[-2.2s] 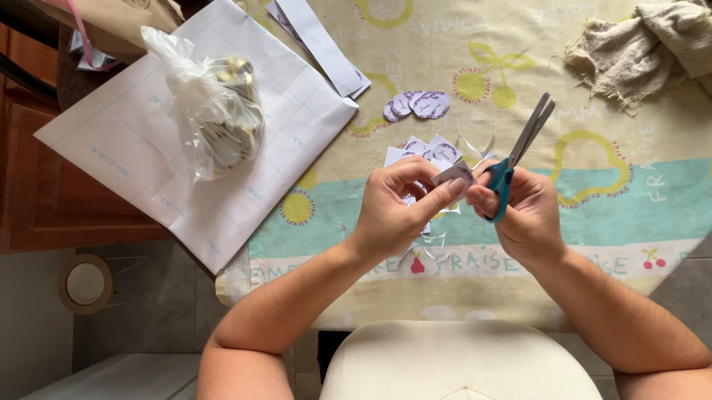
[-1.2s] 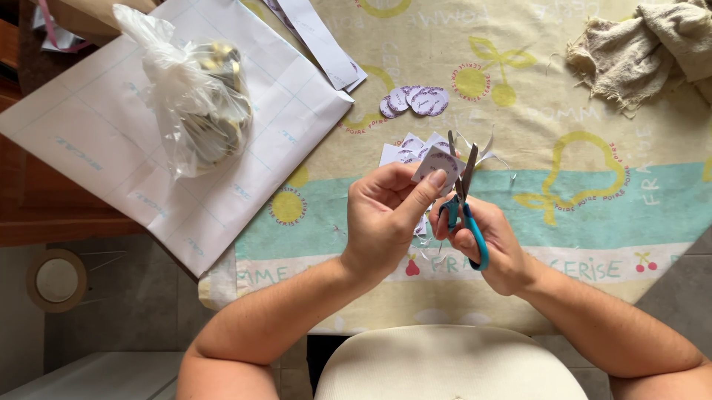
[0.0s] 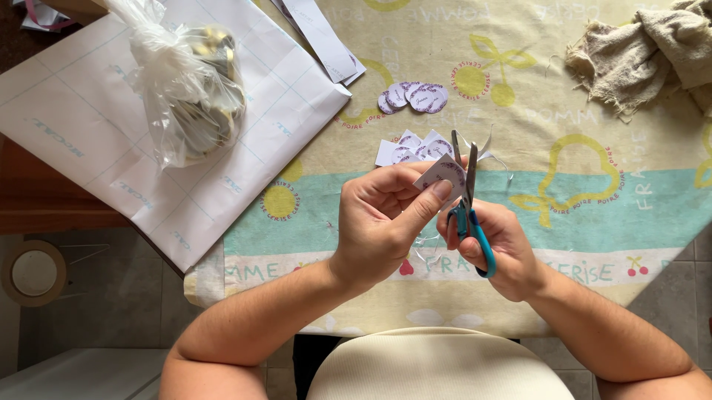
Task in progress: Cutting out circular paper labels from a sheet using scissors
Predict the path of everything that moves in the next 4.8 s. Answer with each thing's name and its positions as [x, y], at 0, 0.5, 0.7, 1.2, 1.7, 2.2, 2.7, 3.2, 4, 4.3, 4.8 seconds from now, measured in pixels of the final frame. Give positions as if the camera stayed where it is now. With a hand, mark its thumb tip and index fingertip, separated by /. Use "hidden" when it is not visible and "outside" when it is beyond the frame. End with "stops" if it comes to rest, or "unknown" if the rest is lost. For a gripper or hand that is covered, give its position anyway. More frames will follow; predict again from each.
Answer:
paper label with purple print: [442, 179] [440, 179] [444, 184] [444, 182] [442, 182] [442, 184] [446, 187] [443, 187] [445, 193] stops
left hand: [445, 186]/[440, 199] [443, 188]/[436, 202] [456, 194]/[447, 207] [449, 192]/[443, 203] [444, 190]/[437, 199] [441, 193]/[432, 201] [448, 195]/[431, 208] [443, 192]/[432, 203] [448, 197]/[428, 211] stops
right hand: [460, 241]/[450, 250] [458, 243]/[455, 254] [465, 245]/[453, 249] [465, 244]/[459, 253] [465, 246]/[467, 258] [470, 251]/[471, 257] [473, 252]/[474, 256] [472, 253]/[475, 257] [475, 256]/[476, 256] stops

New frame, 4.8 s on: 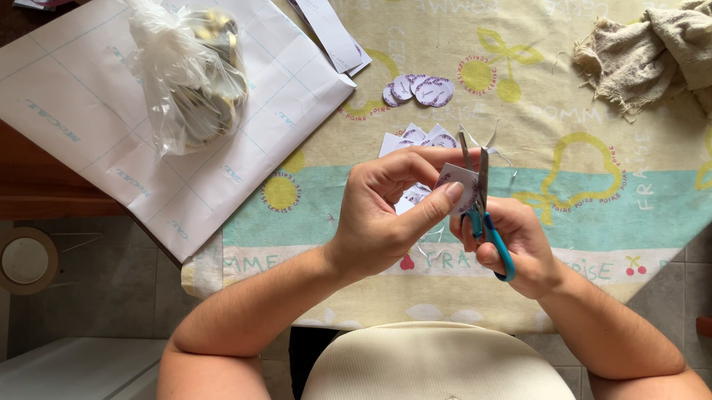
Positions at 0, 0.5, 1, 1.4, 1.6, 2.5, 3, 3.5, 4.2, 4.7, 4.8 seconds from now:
paper label with purple print: [457, 187] [452, 184] [451, 185] [450, 185] stops
left hand: [458, 189]/[443, 204] [453, 186]/[442, 197] [452, 186]/[441, 200] [453, 185]/[439, 200] [450, 182]/[438, 197] [460, 190]/[453, 198] [461, 191]/[445, 211] [459, 189]/[451, 196] [458, 192]/[452, 209] [460, 191]/[446, 202] [456, 191]/[427, 209]

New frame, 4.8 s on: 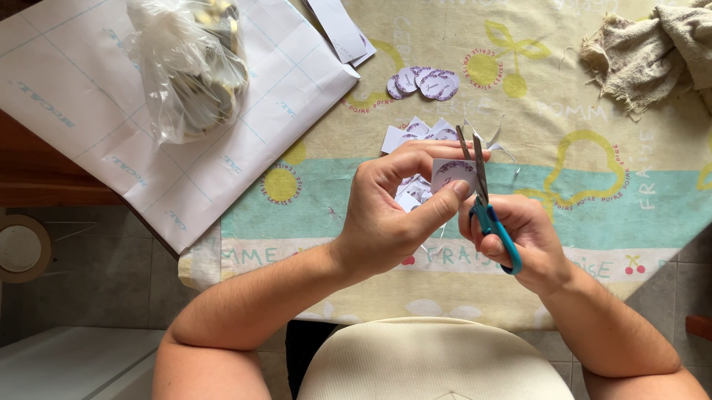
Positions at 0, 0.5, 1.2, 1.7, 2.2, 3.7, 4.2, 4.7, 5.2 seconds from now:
left hand: [465, 185]/[434, 204] [464, 183]/[449, 198] [459, 179]/[447, 193] [452, 172]/[437, 190] [464, 183]/[445, 202] [459, 180]/[441, 196] [453, 176]/[433, 189] [473, 191]/[457, 211] [471, 187]/[455, 202]
right hand: [489, 243]/[488, 247] [488, 243]/[495, 248] [488, 243]/[501, 247] [488, 243]/[503, 247] [493, 246]/[495, 253] [493, 246]/[503, 252] [491, 247]/[505, 252] [490, 252]/[493, 252] [493, 249]/[501, 250]

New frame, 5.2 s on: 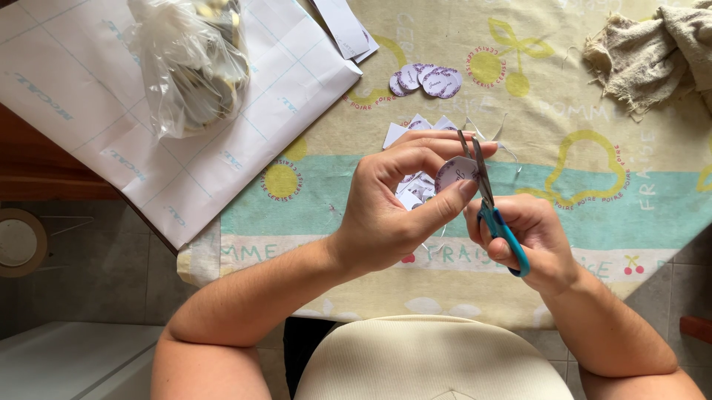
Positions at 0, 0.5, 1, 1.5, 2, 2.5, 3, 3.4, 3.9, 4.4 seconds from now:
left hand: [475, 185]/[460, 200] [474, 186]/[457, 207] [471, 186]/[457, 207] [475, 191]/[442, 211] [469, 184]/[453, 203] [467, 183]/[447, 203] [473, 186]/[442, 208] [466, 177]/[447, 194] [467, 183]/[452, 200] [463, 178]/[453, 205]
right hand: [496, 248]/[503, 249] [497, 248]/[501, 253] [494, 247]/[502, 250] [495, 249]/[500, 252] [497, 248]/[503, 254] [497, 247]/[504, 250] [501, 248]/[504, 251] [498, 248]/[508, 250] [503, 252]/[491, 250] [493, 244]/[473, 243]

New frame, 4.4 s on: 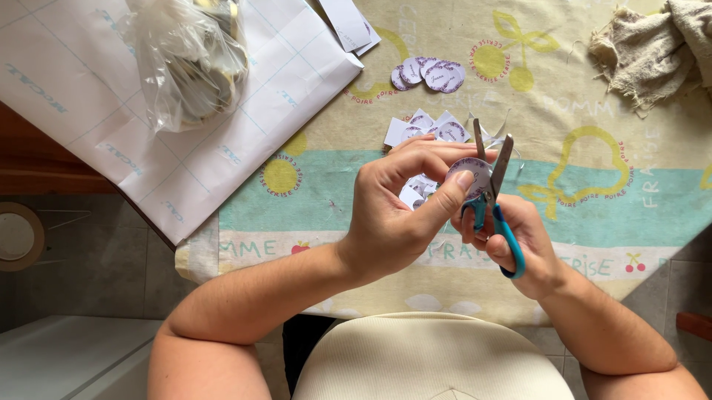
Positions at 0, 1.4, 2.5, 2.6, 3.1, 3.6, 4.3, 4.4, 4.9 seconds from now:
teal-handled scissors: [492, 199] [488, 203] [487, 202] [487, 202] [503, 205] [541, 160] [544, 137] [544, 137] [539, 141]
paper label with purple print: [468, 178] [457, 175] [453, 172] [453, 172] [454, 167] [478, 189] [486, 148] stops
left hand: [468, 175]/[457, 202] [465, 170]/[449, 192] [461, 163]/[445, 189] [461, 165]/[444, 191] [462, 162]/[450, 180] [492, 204]/[484, 191] [476, 159]/[475, 137] [476, 158]/[474, 136] [486, 169]/[485, 149]
right hand: [497, 243]/[476, 241] [493, 247]/[498, 251] [491, 246]/[503, 251] [490, 246]/[503, 251] [510, 250]/[505, 257] [488, 191]/[494, 195] [488, 163]/[493, 164] stops

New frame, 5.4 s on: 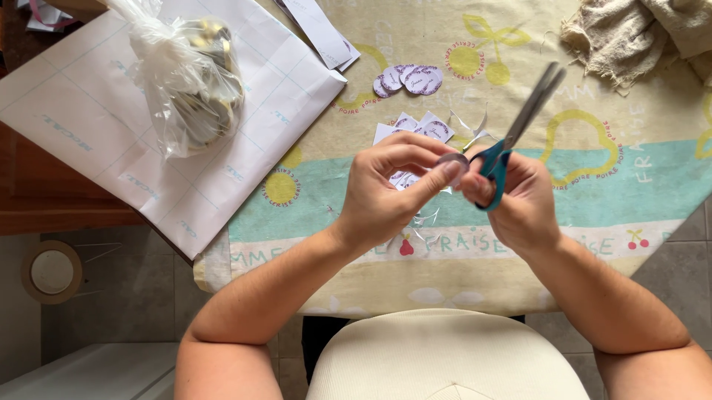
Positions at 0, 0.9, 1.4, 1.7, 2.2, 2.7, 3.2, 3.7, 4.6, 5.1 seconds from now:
teal-handled scissors: [507, 144] [451, 185] [450, 184] [451, 186] [454, 189] [451, 186] [452, 187] [461, 190] [506, 123] [486, 138]
paper label with purple print: [452, 164] [426, 167] [425, 169] [424, 169] [425, 171] [425, 170] [424, 171] [424, 175] [468, 147] [462, 161]
left hand: [461, 166]/[457, 165] [429, 164]/[433, 173] [429, 167]/[432, 169] [429, 169]/[430, 169] [429, 170]/[430, 173] [428, 169]/[430, 171] [429, 170]/[427, 176] [430, 176]/[429, 179] [463, 180]/[457, 126] [471, 180]/[473, 145]
right hand: [463, 177]/[470, 176] [450, 220]/[442, 223] [447, 223]/[449, 230] [447, 225]/[453, 233] [452, 226]/[453, 232] [448, 226]/[454, 233] [449, 227]/[460, 238] [461, 228]/[467, 237] [484, 159]/[486, 163] [470, 172]/[482, 174]

